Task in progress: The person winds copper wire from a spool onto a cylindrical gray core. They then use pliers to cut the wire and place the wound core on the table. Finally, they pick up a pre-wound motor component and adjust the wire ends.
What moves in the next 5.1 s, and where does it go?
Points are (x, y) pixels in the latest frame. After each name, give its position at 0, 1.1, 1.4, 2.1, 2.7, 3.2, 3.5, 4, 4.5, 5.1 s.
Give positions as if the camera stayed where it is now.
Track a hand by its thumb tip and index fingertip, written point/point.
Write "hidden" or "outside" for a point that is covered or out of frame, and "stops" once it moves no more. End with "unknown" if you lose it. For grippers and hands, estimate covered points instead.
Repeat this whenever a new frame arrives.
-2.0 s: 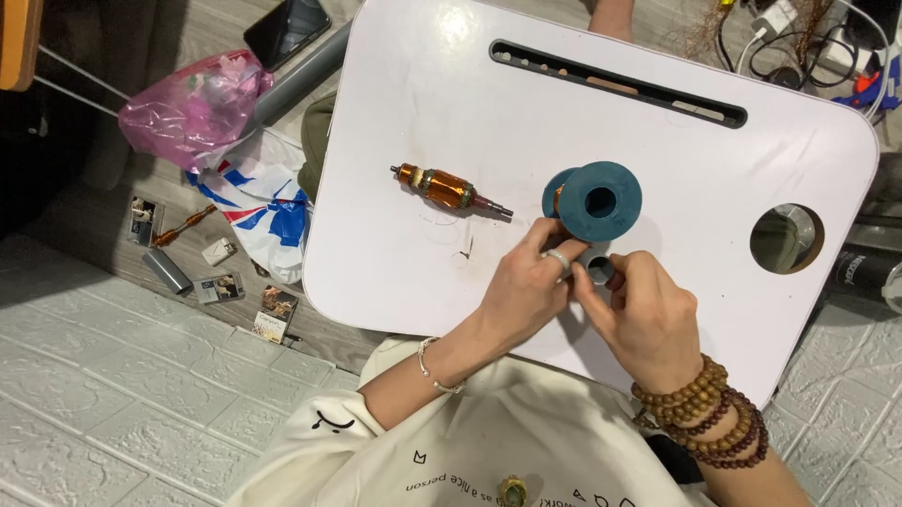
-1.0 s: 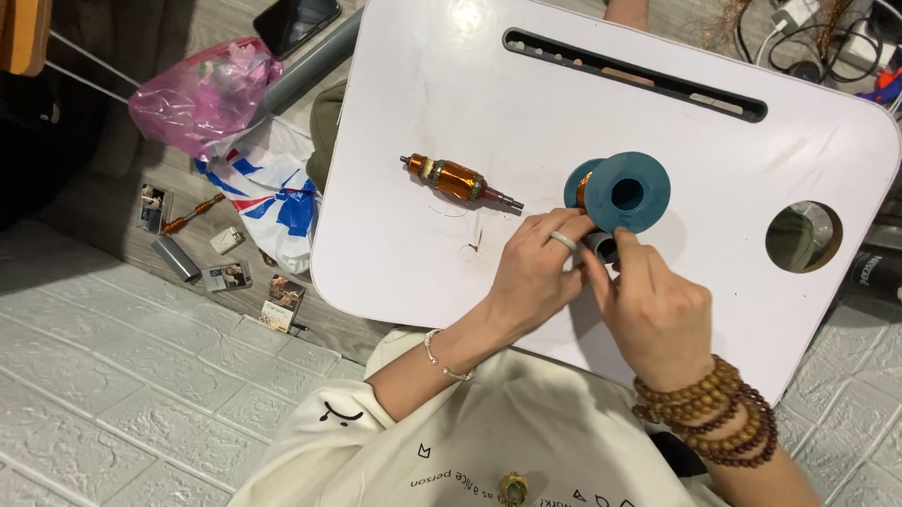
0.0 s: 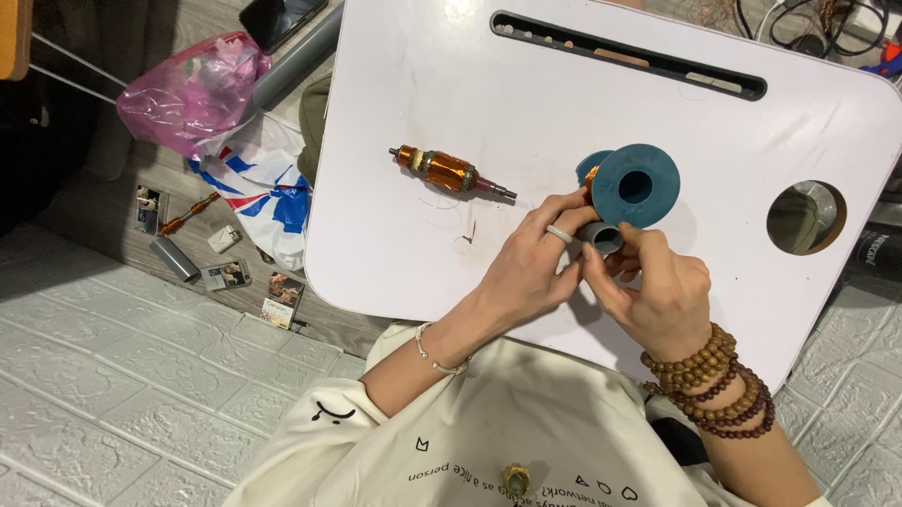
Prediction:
teal spool of copper wire: (630, 186) (613, 218) (605, 220) (605, 219) (611, 217) (609, 215) (611, 212) (611, 214) (612, 220) (608, 224)
gray cylindrical core with copper winding: (602, 238) (591, 259) (599, 259) (607, 257) (605, 258) (607, 257) (611, 253) (611, 254) (608, 263) (606, 266)
left hand: (585, 252)/(599, 213) (571, 271)/(577, 231) (585, 263)/(561, 253) (589, 277)/(575, 248) (596, 276)/(584, 232) (586, 252)/(577, 243) (588, 267)/(581, 234) (583, 271)/(581, 239) (591, 273)/(583, 247) (588, 280)/(577, 243)
right hand: (591, 241)/(619, 226) (620, 265)/(607, 259) (607, 281)/(616, 246) (621, 268)/(628, 239) (616, 268)/(619, 254) (627, 264)/(626, 275) (634, 256)/(632, 234) (633, 260)/(640, 237) (614, 275)/(617, 247) (632, 262)/(624, 248)

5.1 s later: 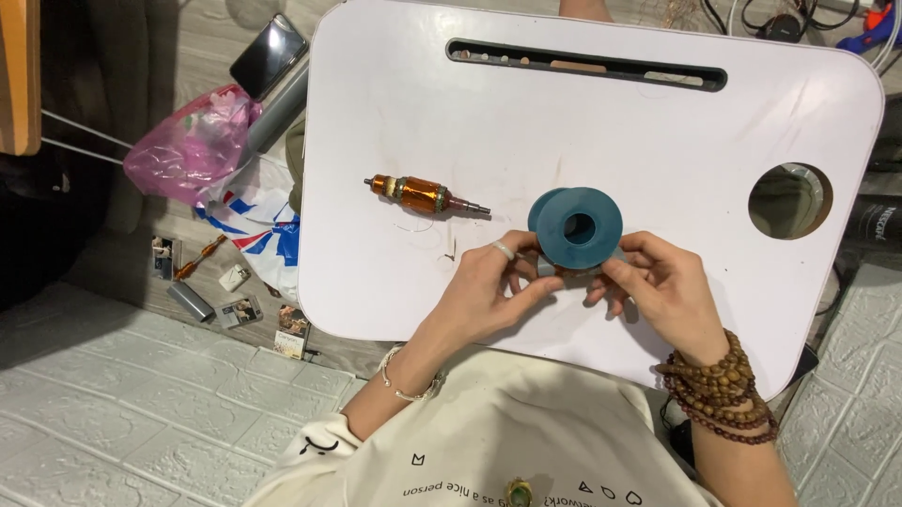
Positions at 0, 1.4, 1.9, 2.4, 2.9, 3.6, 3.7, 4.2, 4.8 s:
teal spool of copper wire: (576, 227) (577, 216) (575, 215) (573, 209) (578, 205) stops
gray cylindrical core with copper winding: (579, 269) (575, 258) (571, 260) (575, 253) (577, 248) (579, 252) (579, 254) (586, 254) (593, 255)
left hand: (558, 285)/(544, 250) (555, 279)/(542, 232) (555, 281)/(539, 236) (554, 282)/(538, 230) (549, 259)/(542, 253) (556, 268)/(544, 262) (556, 270)/(545, 264) (548, 251)/(540, 258) (558, 259)/(549, 240)
right hand: (608, 261)/(601, 248) (605, 255)/(599, 253) (604, 249)/(599, 258) (605, 252)/(600, 252) (615, 245)/(611, 221) (607, 251)/(600, 231) (599, 253)/(591, 236) (610, 268)/(616, 228) (623, 263)/(619, 232)

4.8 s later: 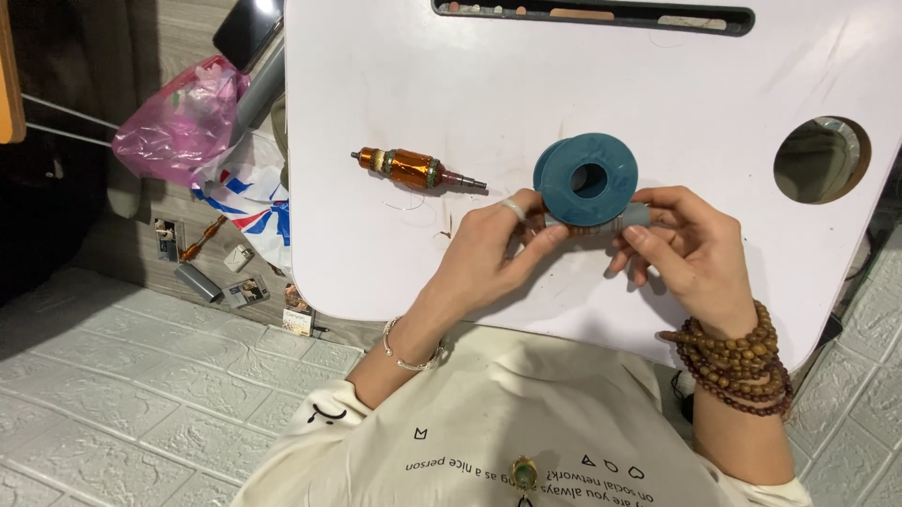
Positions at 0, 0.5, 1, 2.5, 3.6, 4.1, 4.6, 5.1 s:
teal spool of copper wire: (586, 179) (596, 183) (600, 184) (621, 184) stops
gray cylindrical core with copper winding: (599, 227) (610, 228) (613, 232) (607, 233) (602, 235) (612, 231) stops
left hand: (560, 233)/(551, 213) (569, 236)/(555, 236) (578, 249)/(567, 219) (580, 250)/(580, 205) (580, 246)/(573, 209) (581, 243)/(576, 213) stops
right hand: (632, 234)/(628, 201) (635, 243)/(641, 195) (646, 240)/(650, 201) (643, 229)/(635, 219) (636, 242)/(648, 199) (641, 242)/(648, 196) (648, 244)/(659, 199) (643, 248)/(650, 204)

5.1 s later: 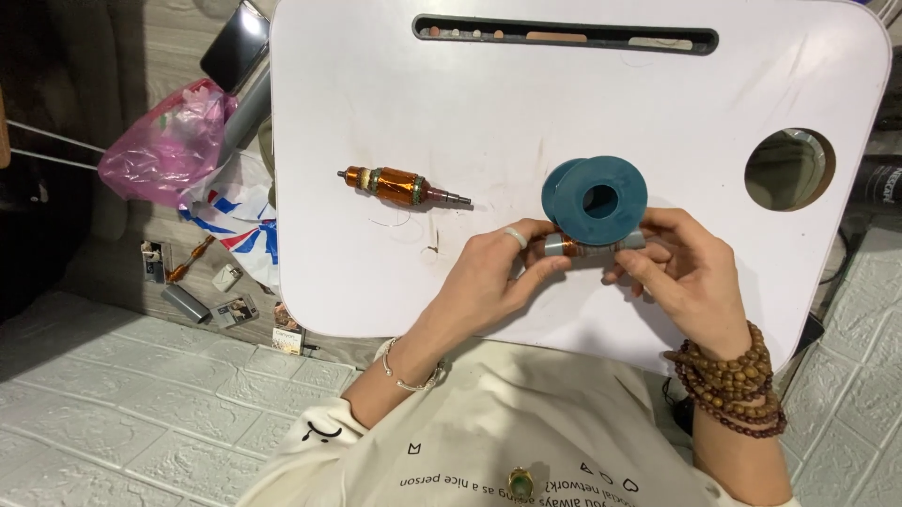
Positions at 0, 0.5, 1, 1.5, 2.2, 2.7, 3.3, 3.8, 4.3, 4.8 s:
teal spool of copper wire: (598, 200) (605, 208) (605, 212) (606, 208) (609, 212) (611, 210) (609, 214) (608, 218) (598, 219) (587, 220)
gray cylindrical core with copper winding: (592, 248) (587, 251) (578, 254) (593, 255) (600, 259) stops
left hand: (564, 263)/(559, 231) (563, 269)/(563, 233) (572, 274)/(570, 238) (578, 272)/(581, 237) (577, 273)/(577, 230) (579, 276)/(574, 233) (576, 272)/(574, 237) (576, 275)/(569, 240) (575, 278)/(562, 241) (575, 283)/(571, 253)
right hand: (623, 261)/(628, 218) (626, 260)/(620, 236) (611, 267)/(606, 229) (609, 266)/(606, 235) (631, 261)/(625, 259) (634, 257)/(628, 251) (612, 274)/(613, 242) (624, 273)/(621, 249) (634, 273)/(636, 231) (630, 273)/(630, 233)

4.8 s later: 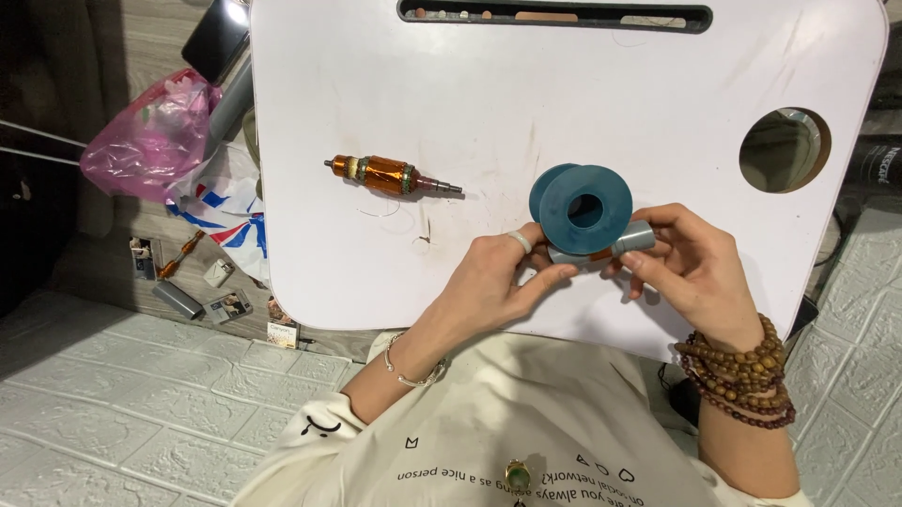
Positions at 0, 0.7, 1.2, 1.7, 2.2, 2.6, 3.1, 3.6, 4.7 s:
gray cylindrical core with copper winding: (602, 249) (602, 252) (597, 253) (596, 255) (594, 257) (598, 251) (598, 255) (588, 255) (573, 265)
left hand: (571, 274)/(566, 243) (570, 269)/(556, 261) (566, 264)/(546, 250) (565, 263)/(550, 242) (569, 281)/(555, 235) (568, 268)/(559, 233) (564, 268)/(553, 248) (554, 288)/(547, 232) (546, 273)/(534, 244)
right hand: (626, 262)/(626, 221) (635, 265)/(633, 217) (628, 265)/(625, 228) (626, 249)/(616, 234) (625, 255)/(619, 229) (617, 269)/(619, 223) (598, 273)/(592, 236) (617, 261)/(612, 239) (607, 258)/(595, 245)

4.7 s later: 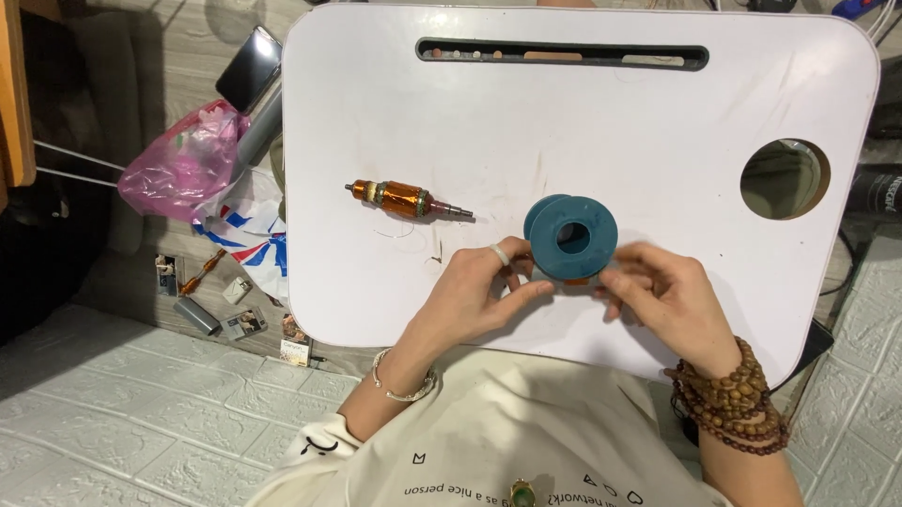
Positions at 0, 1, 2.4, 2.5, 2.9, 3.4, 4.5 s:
gray cylindrical core with copper winding: (576, 282) (575, 271) (562, 271) (561, 268) (565, 270) (570, 266) (574, 269)
left hand: (549, 290)/(538, 262) (553, 286)/(531, 266) (543, 293)/(528, 241) (542, 282)/(534, 255) (547, 291)/(536, 246) (545, 275)/(535, 247) (550, 281)/(540, 256)
right hand: (610, 275)/(598, 263) (604, 275)/(598, 241) (605, 254)/(598, 255) (603, 256)/(596, 252) (607, 249)/(600, 260) (602, 285)/(600, 245) (609, 279)/(604, 238)

